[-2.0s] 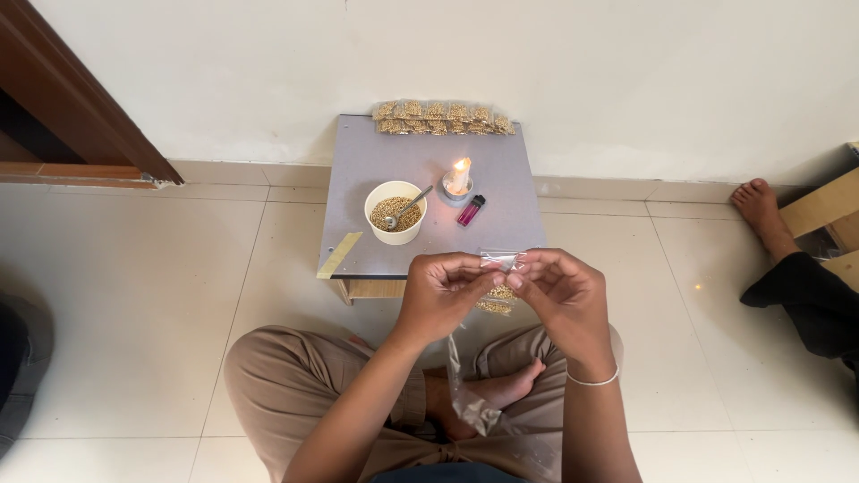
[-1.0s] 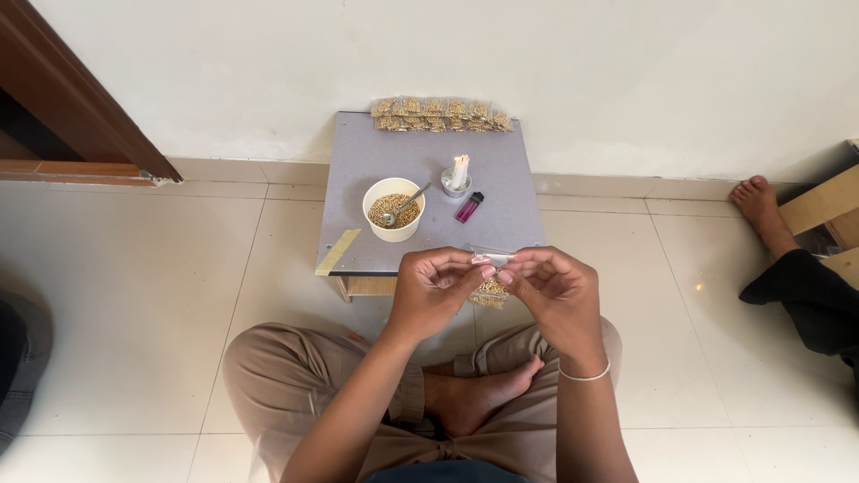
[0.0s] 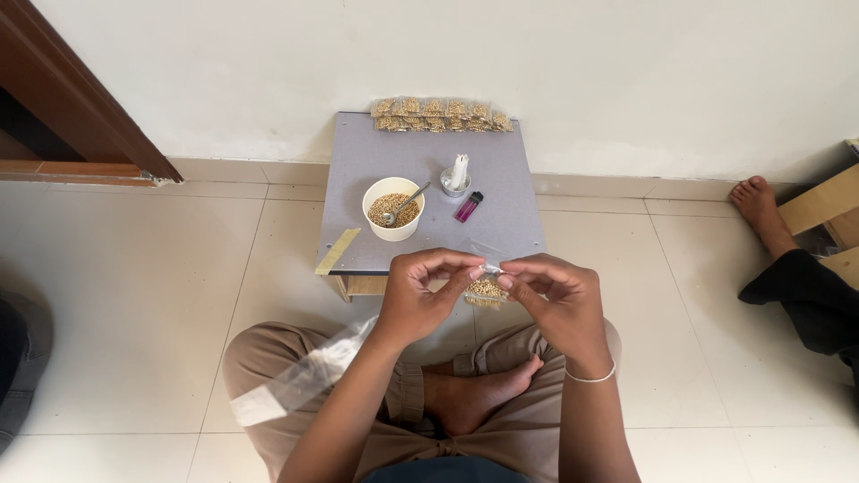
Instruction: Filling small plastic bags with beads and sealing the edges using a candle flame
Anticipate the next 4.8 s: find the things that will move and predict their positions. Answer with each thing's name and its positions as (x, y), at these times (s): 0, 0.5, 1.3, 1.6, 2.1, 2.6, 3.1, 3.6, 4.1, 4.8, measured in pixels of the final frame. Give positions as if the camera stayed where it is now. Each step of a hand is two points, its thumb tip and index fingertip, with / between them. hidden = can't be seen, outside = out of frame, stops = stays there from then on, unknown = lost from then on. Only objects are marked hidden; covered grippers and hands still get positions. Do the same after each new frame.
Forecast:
clear plastic bag strip with beads: (486, 284) (486, 287) (487, 284) (487, 287) (490, 286) (491, 301) (505, 358) (548, 397) (528, 399) (507, 364)
left hand: (482, 270)/(484, 260) (480, 281)/(481, 260) (474, 277)/(483, 270) (475, 281)/(480, 275) (483, 288)/(487, 272) (480, 303)/(487, 286) (456, 346)/(458, 335) (456, 381)/(457, 376) (447, 367)/(448, 359) (504, 360)/(508, 346)
right hand: (501, 281)/(505, 268) (501, 288)/(502, 265) (503, 281)/(501, 270) (503, 282)/(501, 273) (503, 283)/(500, 275) (502, 301)/(501, 293) (526, 350)/(525, 346) (575, 389)/(578, 384) (552, 398)/(552, 389) (519, 350)/(518, 341)

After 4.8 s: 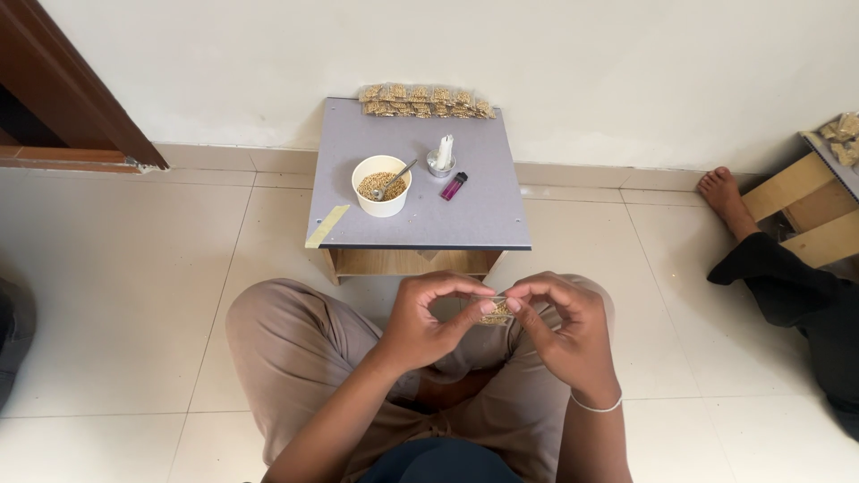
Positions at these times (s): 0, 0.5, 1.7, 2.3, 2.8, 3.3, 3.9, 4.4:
clear plastic bag strip with beads: (494, 311) (486, 273) (443, 213) (457, 232) stops
magenta lighter: (454, 186) (454, 186) (456, 184) (487, 181) (489, 146) (476, 160) (470, 155) (482, 149)
left hand: (491, 306)/(495, 294) (488, 256)/(490, 250) (443, 205)/(443, 202) (459, 223)/(461, 221) stops
right hand: (505, 300)/(504, 291) (496, 263)/(496, 259) (465, 176)/(478, 184) (493, 180)/(485, 185) (489, 152)/(480, 158) (466, 155)/(474, 172) (462, 155)/(468, 163) (470, 146)/(484, 162)

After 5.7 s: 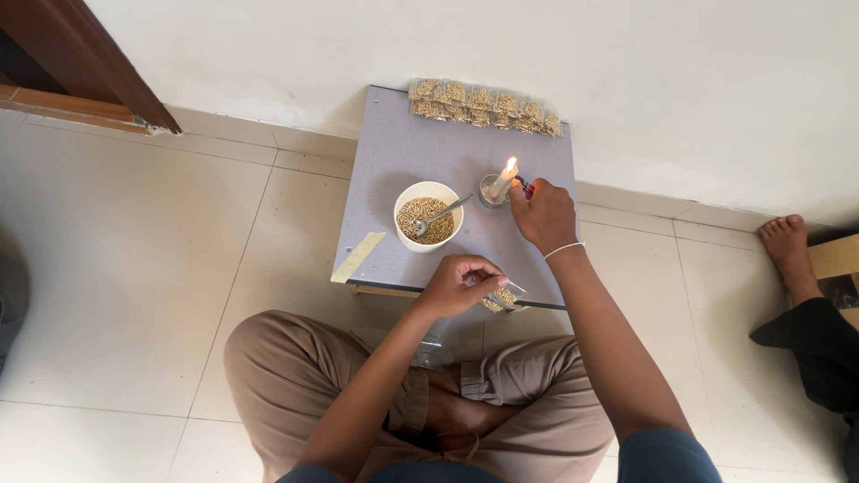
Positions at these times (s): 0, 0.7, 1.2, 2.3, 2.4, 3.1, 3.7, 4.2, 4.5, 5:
clear plastic bag strip with beads: (501, 297) (499, 296) (499, 295) (502, 267) (506, 263) (519, 254) (529, 254) stops
magenta lighter: (526, 189) (530, 185) (530, 183) (545, 220) stops
left hand: (502, 284)/(505, 279) (501, 282)/(504, 278) (500, 281)/(504, 277) (499, 251)/(499, 245) (503, 248)/(503, 242) (516, 239)/(517, 231) (534, 245)/(531, 224) (530, 243)/(529, 231) (520, 236)/(522, 230) (535, 240)/(532, 223)
right hand: (518, 187)/(527, 207) (523, 181)/(531, 202) (525, 177)/(530, 199) (555, 229)/(518, 233) (538, 240)/(513, 237) (533, 240)/(533, 236) stops

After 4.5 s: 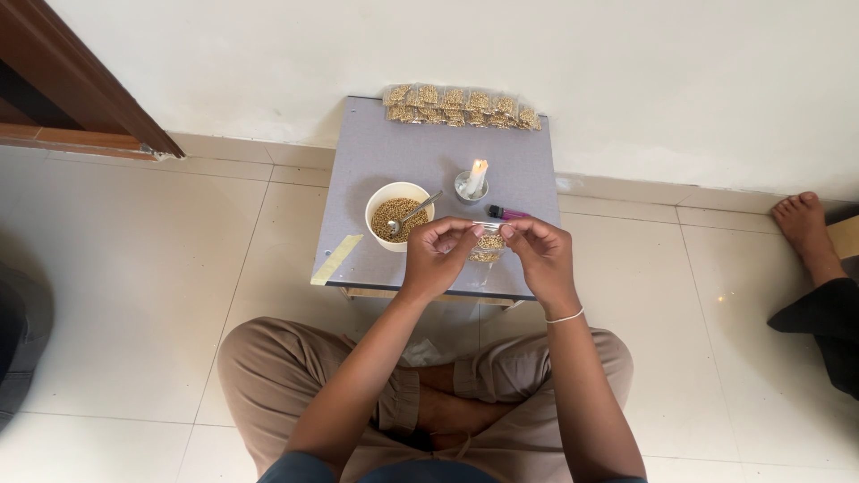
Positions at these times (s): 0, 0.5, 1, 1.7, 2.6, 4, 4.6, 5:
clear plastic bag strip with beads: (489, 243) (490, 245) (492, 244) (487, 241) (474, 234) (466, 196) (479, 196) (493, 197)
left hand: (482, 231)/(483, 224) (493, 233)/(490, 216) (494, 231)/(493, 217) (484, 228)/(483, 220) (466, 222)/(466, 215) (454, 185)/(457, 184) (462, 181)/(465, 181) (478, 178)/(477, 183)
right hand: (501, 230)/(500, 229) (500, 229)/(498, 232) (499, 227)/(500, 223) (498, 227)/(498, 223) (491, 225)/(490, 221) (479, 181)/(476, 186) (491, 180)/(490, 187) (508, 182)/(506, 191)

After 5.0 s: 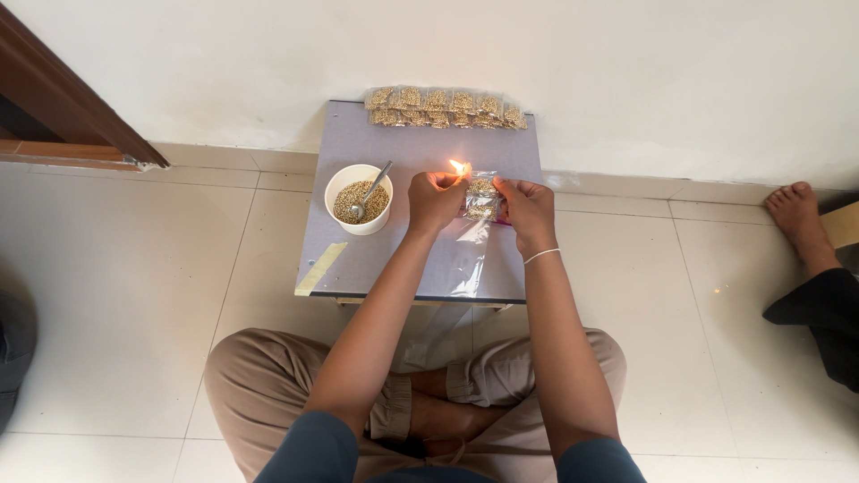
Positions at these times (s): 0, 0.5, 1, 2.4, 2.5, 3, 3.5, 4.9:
clear plastic bag strip with beads: (482, 197) (463, 196) (464, 196) (501, 267) (500, 270) (497, 280) (493, 268) (487, 265)
left hand: (465, 178)/(465, 184) (444, 178)/(448, 184) (444, 177)/(447, 182) (506, 256)/(500, 227) (505, 259)/(500, 229) (503, 264)/(506, 251) (490, 251)/(491, 242) (483, 249)/(484, 241)
right hand: (496, 181)/(494, 191) (476, 178)/(474, 185) (476, 178)/(474, 184) (515, 253)/(514, 247) (513, 255)/(513, 251) (510, 262)/(515, 248) (511, 251)/(511, 250) (500, 245)/(501, 243)

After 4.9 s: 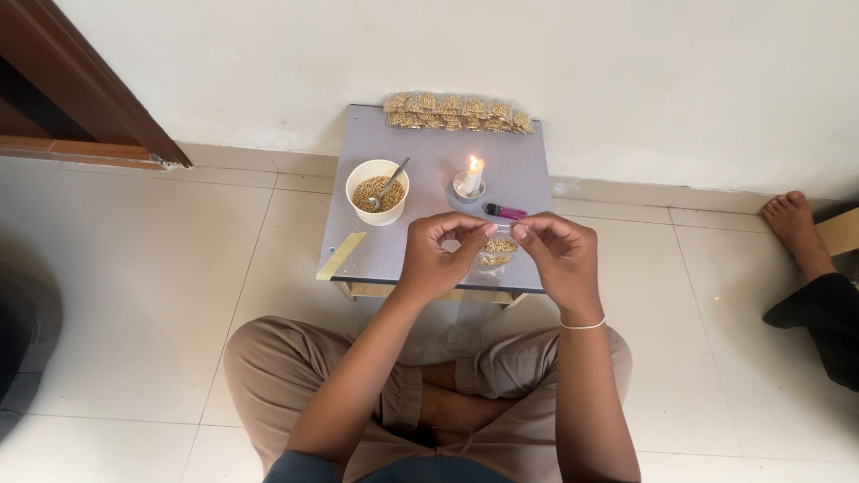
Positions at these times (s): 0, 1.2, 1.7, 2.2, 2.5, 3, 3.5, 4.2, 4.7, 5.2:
clear plastic bag strip with beads: (498, 248) (480, 227) (469, 200) (466, 199) (465, 197) (467, 196) (479, 193) (479, 192) (468, 192) (486, 192)
left hand: (495, 231)/(496, 224) (472, 214)/(472, 208) (456, 191)/(458, 187) (454, 186)/(454, 183) (451, 184)/(452, 184) (451, 182)/(452, 183) (465, 181)/(462, 182) (465, 176)/(467, 180) (452, 180)/(453, 182) (470, 175)/(470, 178)
right hand: (511, 231)/(511, 229) (495, 214)/(495, 212) (483, 188)/(478, 187) (476, 181)/(475, 181) (472, 179)/(476, 176) (473, 177)/(485, 177) (489, 177)/(501, 178) (489, 175)/(504, 178) (479, 174)/(493, 176) (497, 174)/(511, 177)

